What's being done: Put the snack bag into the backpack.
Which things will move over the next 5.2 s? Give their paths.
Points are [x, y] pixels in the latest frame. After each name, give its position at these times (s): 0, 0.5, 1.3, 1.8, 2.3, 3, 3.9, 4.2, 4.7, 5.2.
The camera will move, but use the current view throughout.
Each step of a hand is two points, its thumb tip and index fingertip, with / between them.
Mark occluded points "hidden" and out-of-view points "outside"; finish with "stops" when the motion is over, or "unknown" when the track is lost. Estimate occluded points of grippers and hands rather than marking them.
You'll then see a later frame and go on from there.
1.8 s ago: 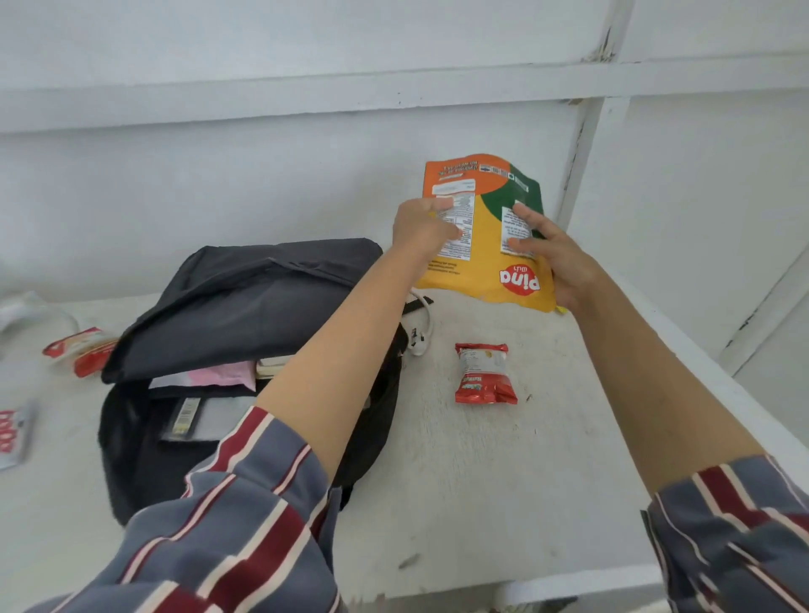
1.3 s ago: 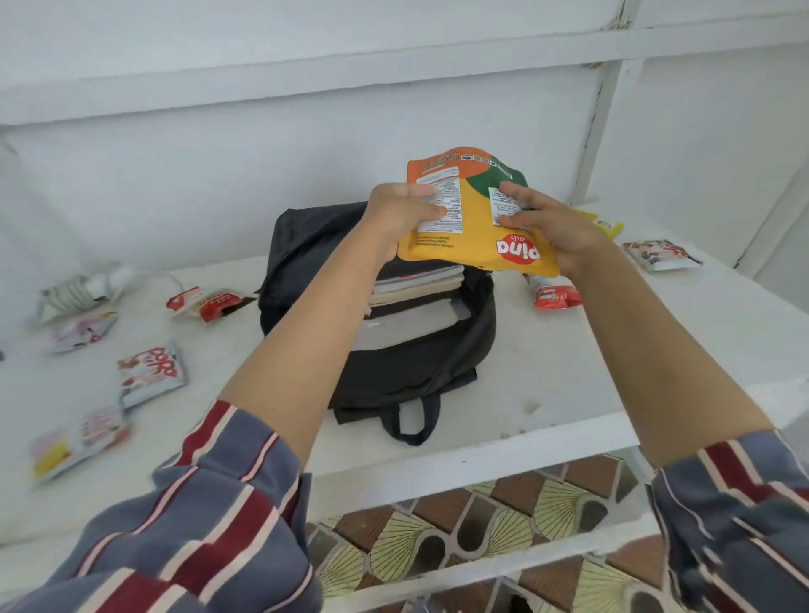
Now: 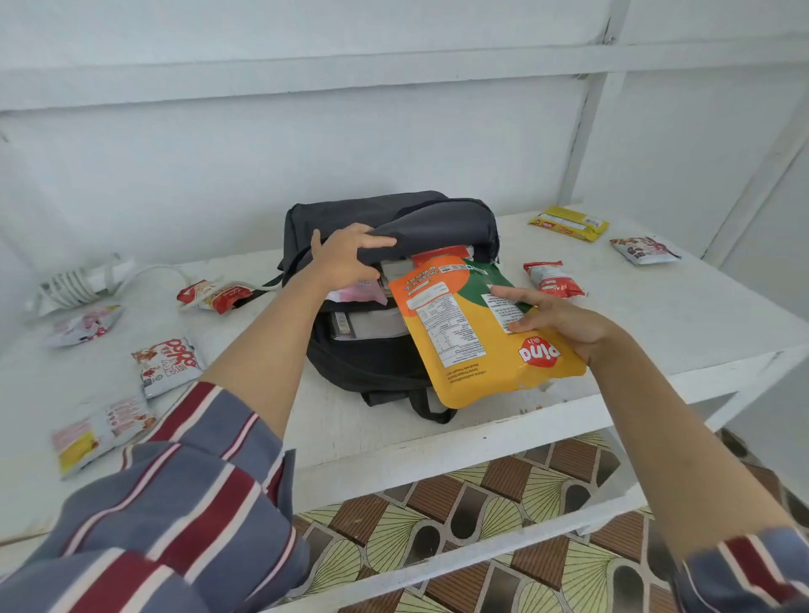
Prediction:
large yellow snack bag: [480, 329] [428, 311] [388, 291] [376, 281] [358, 270] [346, 274] [334, 267] stops
black backpack: [386, 297] [396, 298] [399, 297] [401, 305] [399, 297] stops
left hand: [375, 270]/[392, 238] [377, 243]/[390, 216] [374, 221]/[391, 201] [377, 232]/[392, 210] [376, 239]/[393, 214] [376, 238]/[392, 215] [374, 233]/[389, 212] [377, 234]/[390, 213] stops
right hand: [503, 334]/[486, 297] [452, 310]/[437, 276] [402, 288]/[394, 257] [396, 277]/[387, 246] [384, 278]/[382, 249] [354, 296]/[347, 268] [344, 275]/[339, 258] [344, 292]/[335, 261] [341, 278]/[331, 258] [343, 276]/[332, 255]

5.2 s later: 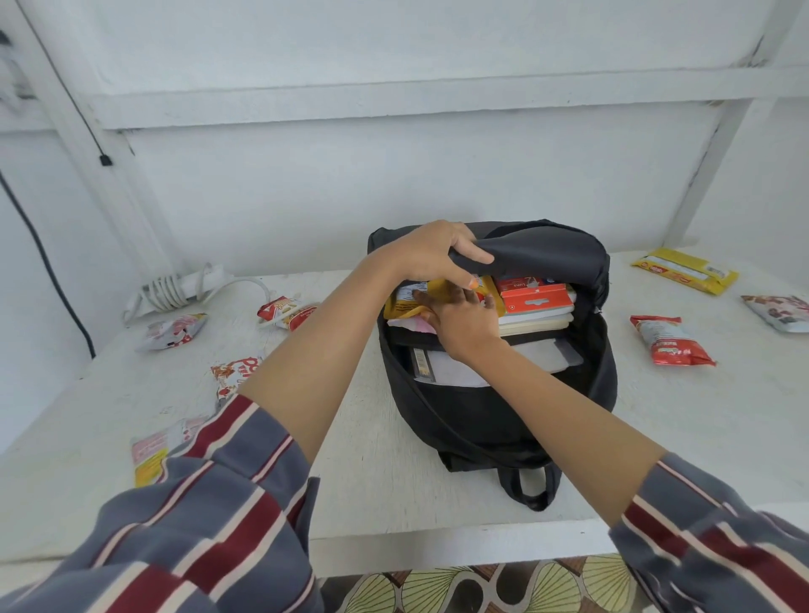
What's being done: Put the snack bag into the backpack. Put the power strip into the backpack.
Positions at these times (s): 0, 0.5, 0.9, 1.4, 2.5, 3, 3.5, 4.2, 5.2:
large yellow snack bag: [411, 300] [421, 323] [406, 339] [417, 331] stops
black backpack: [497, 344] [494, 340] [492, 334] [496, 323] [501, 293] stops
white power strip with cord: [177, 289] [177, 289] [177, 289] [177, 289] [177, 289] [183, 283] [187, 284] [142, 224] [111, 194]
left hand: [477, 280]/[491, 257] [473, 316]/[487, 300] [466, 327]/[478, 318] [404, 294]/[414, 282] [160, 292]/[163, 267] [172, 306]/[165, 270] [180, 311]/[183, 277] [160, 260]/[143, 199] [138, 221]/[116, 173]
right hand: [426, 312]/[417, 287] [458, 356]/[461, 333] [476, 349]/[461, 337] [457, 277]/[442, 250] [232, 278]/[226, 264] [212, 274]/[214, 262] [204, 283]/[206, 264] [166, 234]/[158, 203] [185, 237]/[218, 195]

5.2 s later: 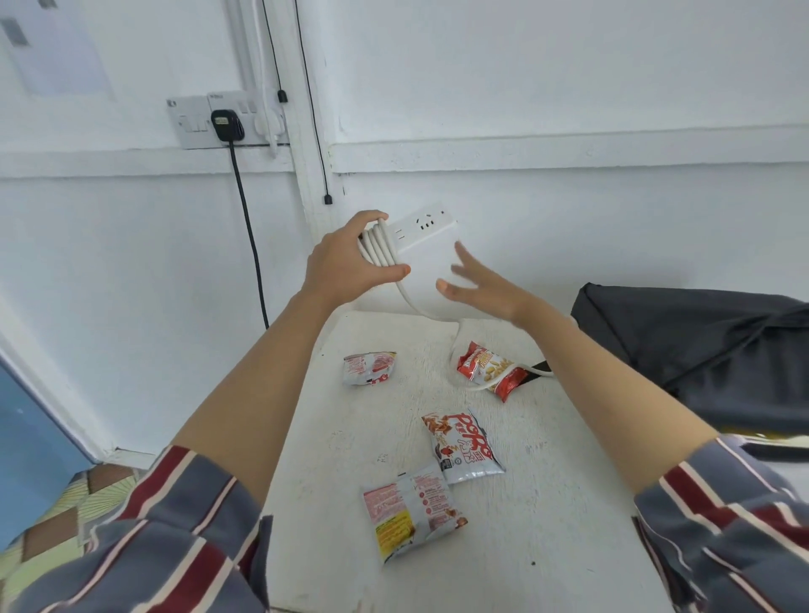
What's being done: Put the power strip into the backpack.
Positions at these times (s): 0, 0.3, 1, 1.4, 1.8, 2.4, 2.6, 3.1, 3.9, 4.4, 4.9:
white power strip with cord: [392, 240] [382, 222] [421, 268] [463, 272] [477, 267] [486, 269] [485, 257] [447, 223] [528, 252] [568, 236] [628, 202]
left hand: [412, 268]/[391, 220] [400, 248]/[375, 202] [433, 298]/[431, 237] [483, 303]/[475, 250] [495, 290]/[485, 246] [501, 295]/[494, 248] [501, 280]/[495, 220] [465, 242]/[451, 201] [561, 277]/[544, 232] [584, 254]/[582, 198] [665, 210]/[641, 173]
right hand: [435, 285]/[456, 242] [447, 316]/[434, 310] [451, 252]/[451, 249] [456, 228]/[472, 241] [484, 228]/[492, 236] [500, 226]/[503, 245] [509, 245]/[508, 248] [522, 273]/[511, 294] [532, 219]/[529, 226] [584, 219]/[598, 216] [641, 258]/[627, 271]

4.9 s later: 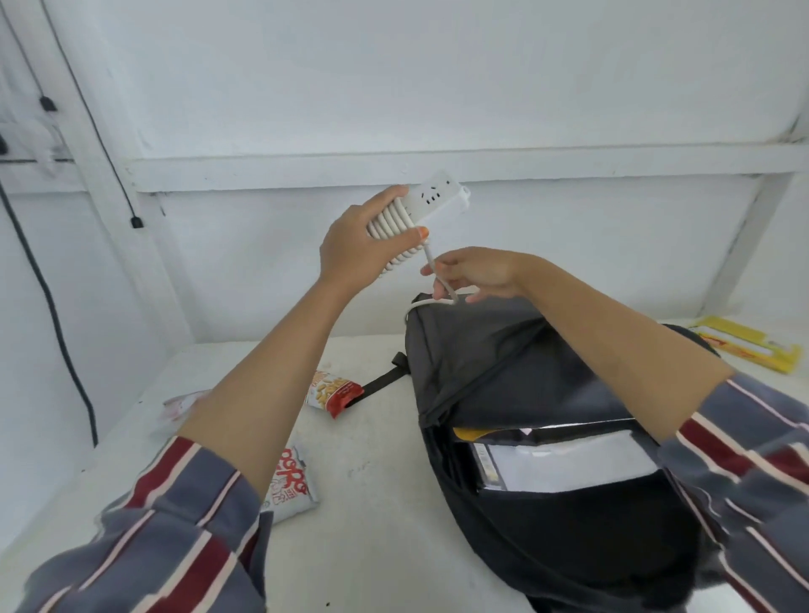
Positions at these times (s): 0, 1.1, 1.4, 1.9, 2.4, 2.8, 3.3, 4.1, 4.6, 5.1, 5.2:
white power strip with cord: [402, 221] [386, 170] [397, 188] [474, 169] [562, 258] [622, 300] [618, 293] [576, 213] [546, 221] [576, 253] [587, 258]
left hand: [427, 228]/[409, 193] [416, 179]/[391, 134] [427, 196]/[402, 154] [511, 172]/[487, 135] [588, 275]/[569, 228] [660, 332]/[647, 268] [670, 316]/[629, 264] [643, 213]/[607, 166] [586, 232]/[549, 184] [606, 274]/[578, 225] [621, 279]/[596, 233]
right hand: [432, 271]/[424, 285] [473, 222]/[462, 229] [528, 133]/[520, 132] [597, 191]/[588, 202] [630, 278]/[627, 291] [632, 263]/[634, 261] [632, 250]/[639, 257] [608, 253]/[583, 251] [599, 283]/[584, 282] [616, 246]/[621, 231] [611, 247]/[615, 226]

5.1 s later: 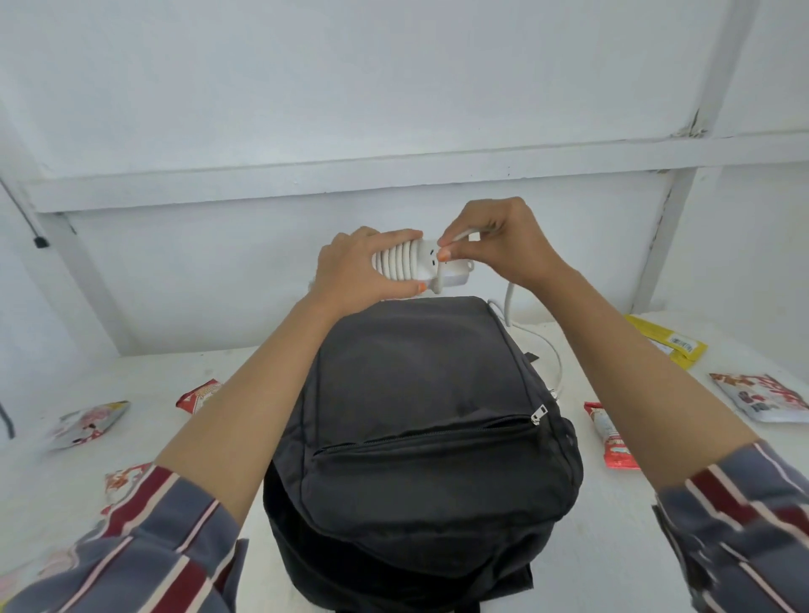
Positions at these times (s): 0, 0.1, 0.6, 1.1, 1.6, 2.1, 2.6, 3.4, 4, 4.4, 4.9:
white power strip with cord: [402, 263] [410, 268] [412, 270] [405, 269] [406, 262] [388, 232] [388, 228] [380, 260] [419, 263] [439, 262] [442, 252]
left hand: [429, 283]/[421, 234] [436, 288]/[434, 241] [448, 293]/[435, 239] [433, 286]/[430, 237] [431, 267]/[426, 221] [418, 241]/[397, 196] [418, 230]/[391, 188] [415, 274]/[398, 225] [450, 278]/[444, 227] [479, 291]/[447, 223] [474, 276]/[446, 226]
right hand: [433, 255]/[435, 240] [427, 256]/[429, 236] [428, 254]/[426, 239] [474, 247]/[462, 238] [454, 283]/[441, 256] [467, 290]/[448, 283] [444, 288]/[440, 280] [437, 289]/[433, 293] [441, 246]/[455, 226] [453, 242]/[455, 238] [471, 225]/[458, 224]

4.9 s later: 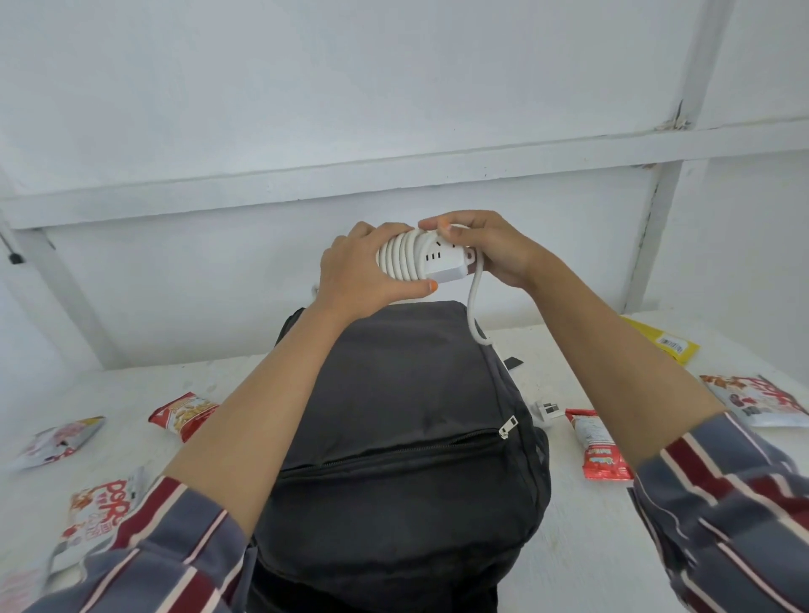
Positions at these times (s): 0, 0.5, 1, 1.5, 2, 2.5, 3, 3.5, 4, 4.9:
white power strip with cord: [404, 258] [394, 251] [400, 259] [385, 242] [365, 219] [307, 204] [308, 274] [296, 354] [322, 429] [270, 390]
left hand: [436, 282]/[410, 231] [429, 269]/[400, 227] [430, 285]/[414, 236] [420, 256]/[395, 198] [401, 223]/[362, 176] [351, 207]/[298, 154] [346, 302]/[336, 228] [324, 396]/[337, 298] [357, 494]/[355, 367] [279, 481]/[287, 355]
right hand: [434, 229]/[421, 228] [451, 231]/[437, 260] [436, 243]/[441, 238] [438, 269]/[432, 291] [487, 241]/[476, 250] [404, 230]/[399, 237] [335, 269]/[338, 267] [343, 342]/[333, 340] [346, 369]/[355, 375] [364, 343]/[351, 373]

